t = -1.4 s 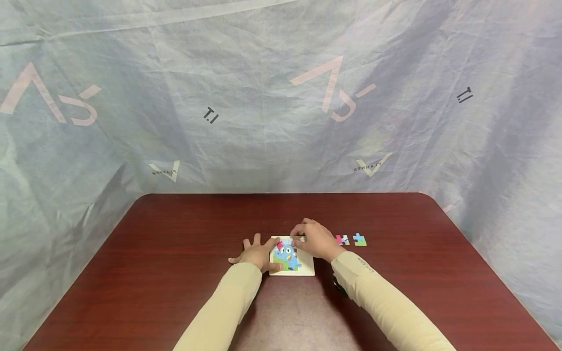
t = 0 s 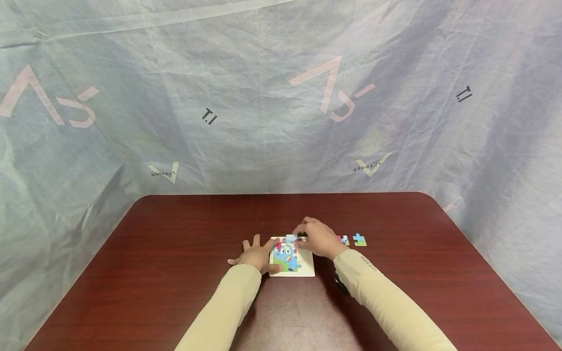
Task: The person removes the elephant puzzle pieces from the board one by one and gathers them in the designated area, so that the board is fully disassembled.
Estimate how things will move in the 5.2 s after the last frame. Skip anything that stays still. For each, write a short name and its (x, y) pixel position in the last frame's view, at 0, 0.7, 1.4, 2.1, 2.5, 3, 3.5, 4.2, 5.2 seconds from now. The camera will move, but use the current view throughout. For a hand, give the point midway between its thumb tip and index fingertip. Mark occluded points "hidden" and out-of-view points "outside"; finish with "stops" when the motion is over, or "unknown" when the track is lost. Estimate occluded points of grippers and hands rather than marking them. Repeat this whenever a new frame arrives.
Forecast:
pale blue and pink puzzle piece: (292, 239) (308, 233) (318, 242) (326, 255) stops
right hand: (298, 240) (315, 235) (325, 244) (333, 258) (335, 259) (331, 253) (317, 248) (305, 250) (296, 257)

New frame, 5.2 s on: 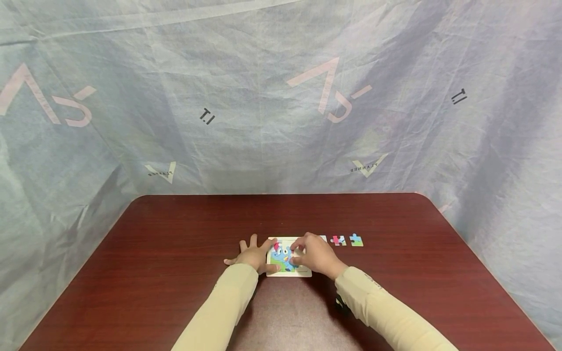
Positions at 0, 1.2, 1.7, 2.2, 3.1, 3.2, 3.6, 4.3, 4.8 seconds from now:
blue elephant face puzzle piece: (288, 253) (288, 253) (288, 251) (291, 246) (305, 246) (307, 246) (319, 244) (340, 247) (344, 254)
right hand: (293, 257) (295, 256) (294, 255) (297, 249) (311, 250) (314, 249) (326, 247) (345, 249) (351, 255)

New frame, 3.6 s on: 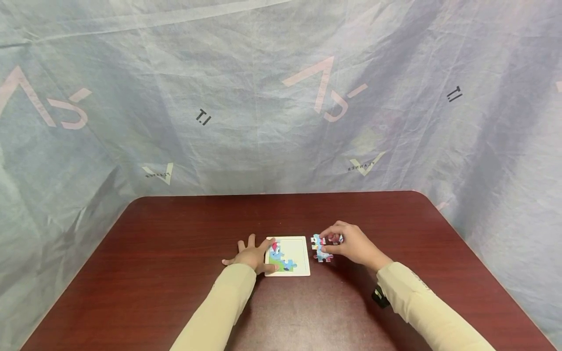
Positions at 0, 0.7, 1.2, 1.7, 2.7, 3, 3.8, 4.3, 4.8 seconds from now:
blue elephant face puzzle piece: (317, 243) (338, 246) (343, 253) (344, 256) stops
right hand: (324, 246) (343, 248) (349, 254) (349, 257) (338, 249) (331, 250) (314, 252) (302, 256) (295, 261)

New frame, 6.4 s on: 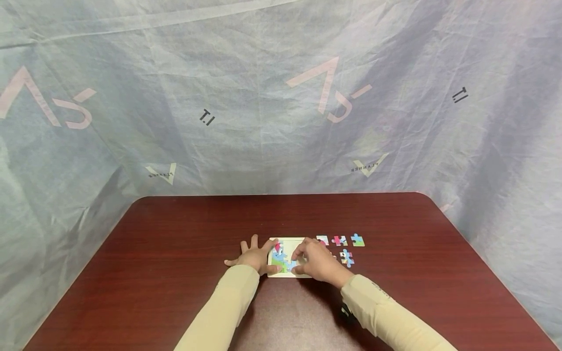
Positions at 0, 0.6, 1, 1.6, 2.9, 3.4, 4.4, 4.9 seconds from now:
green and blue puzzle piece: (291, 266) (297, 261) (297, 261) (296, 260) (324, 247) (342, 250) (364, 256) (364, 258)
right hand: (296, 268) (304, 262) (303, 263) (302, 262) (330, 248) (348, 250) (368, 257) (369, 259)

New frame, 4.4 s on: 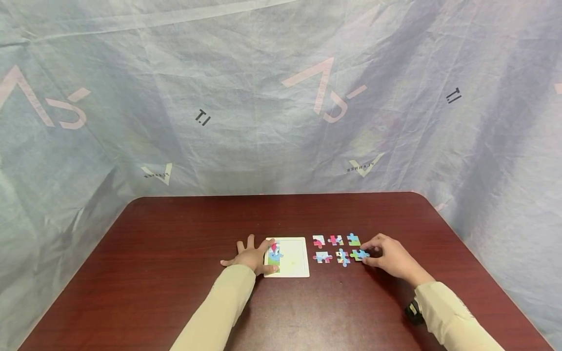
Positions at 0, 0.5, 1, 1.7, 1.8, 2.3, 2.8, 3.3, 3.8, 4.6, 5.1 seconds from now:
right hand: (364, 256) (365, 258) (362, 253) (340, 248) (337, 248) (319, 247) (307, 248) (291, 248) (283, 250) stops

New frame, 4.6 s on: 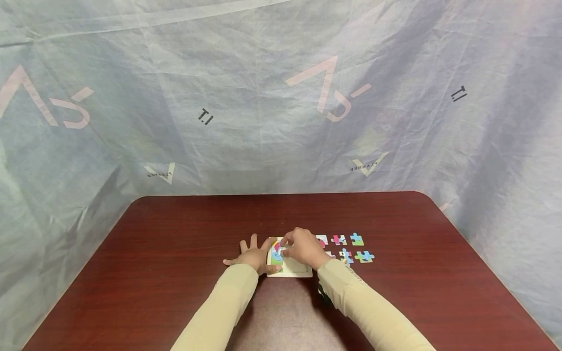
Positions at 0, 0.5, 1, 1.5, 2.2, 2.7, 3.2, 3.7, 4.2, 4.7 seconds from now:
yellow and pink puzzle piece: (278, 246) (278, 245) (279, 246) (279, 247) (283, 246) (297, 246) (312, 248) (322, 258) (329, 273) (331, 276)
right hand: (285, 251) (285, 252) (286, 251) (286, 249) (289, 246) (302, 247) (319, 250) (329, 261) (336, 273) (337, 278)

